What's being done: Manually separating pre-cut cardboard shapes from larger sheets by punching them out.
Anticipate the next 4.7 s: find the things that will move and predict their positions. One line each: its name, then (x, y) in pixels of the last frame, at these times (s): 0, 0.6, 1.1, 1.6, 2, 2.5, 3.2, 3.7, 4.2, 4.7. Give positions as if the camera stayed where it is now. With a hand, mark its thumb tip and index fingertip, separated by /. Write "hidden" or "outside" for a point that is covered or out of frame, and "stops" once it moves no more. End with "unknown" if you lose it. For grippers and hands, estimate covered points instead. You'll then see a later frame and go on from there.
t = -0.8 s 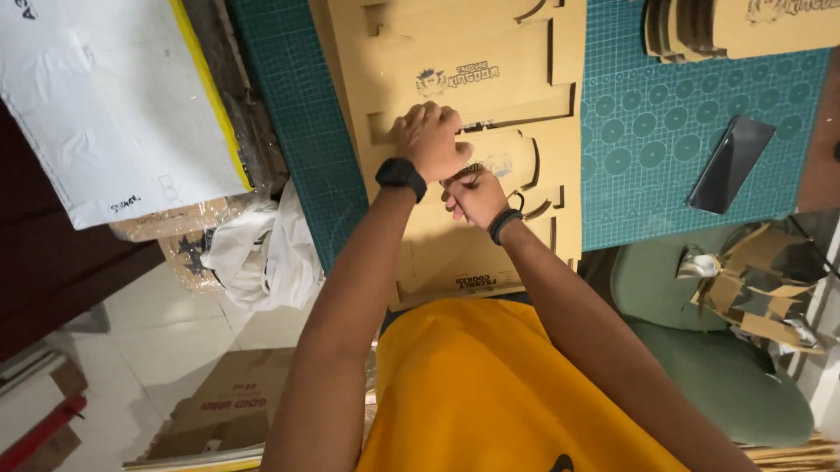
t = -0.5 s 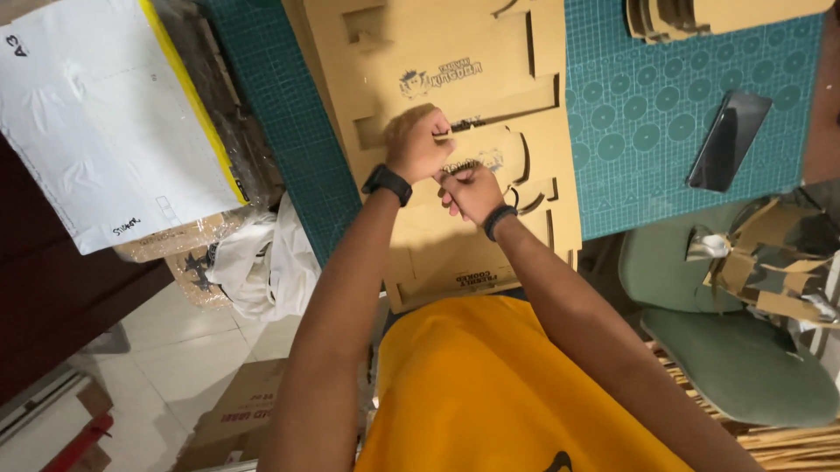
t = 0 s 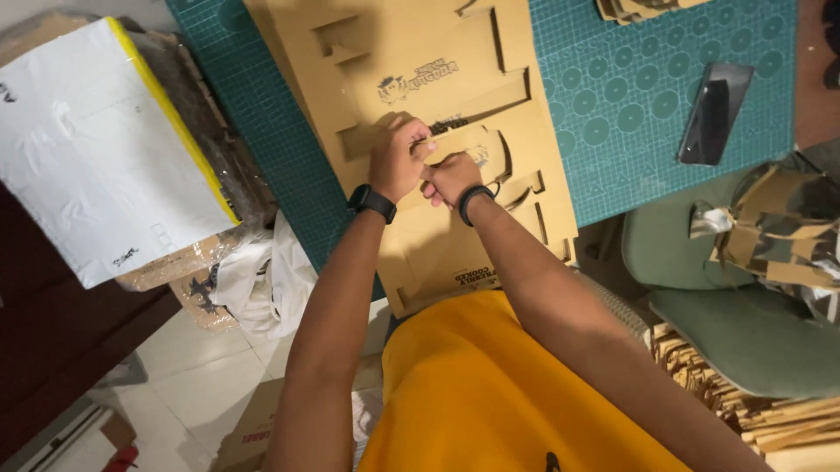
large die-cut brown cardboard sheet: (440, 121) (430, 126) (435, 127) (450, 125) (443, 128) (470, 120) (443, 126) stops
left hand: (437, 146)/(428, 138) (415, 156)/(396, 134) (360, 178)/(336, 173) (402, 189)/(385, 204) (384, 161)/(377, 172) (425, 203)/(407, 218) (377, 223)/(362, 208) (384, 226)/(372, 218) (398, 230)/(384, 231) (399, 230)/(375, 229)
right hand: (413, 170)/(425, 192) (416, 172)/(419, 186) (394, 184)/(410, 205) (405, 176)/(416, 186) (405, 176)/(415, 190) (436, 186)/(441, 176) (392, 228)/(409, 238) (396, 223)/(405, 233) (402, 221)/(409, 229) (432, 258)/(446, 261)

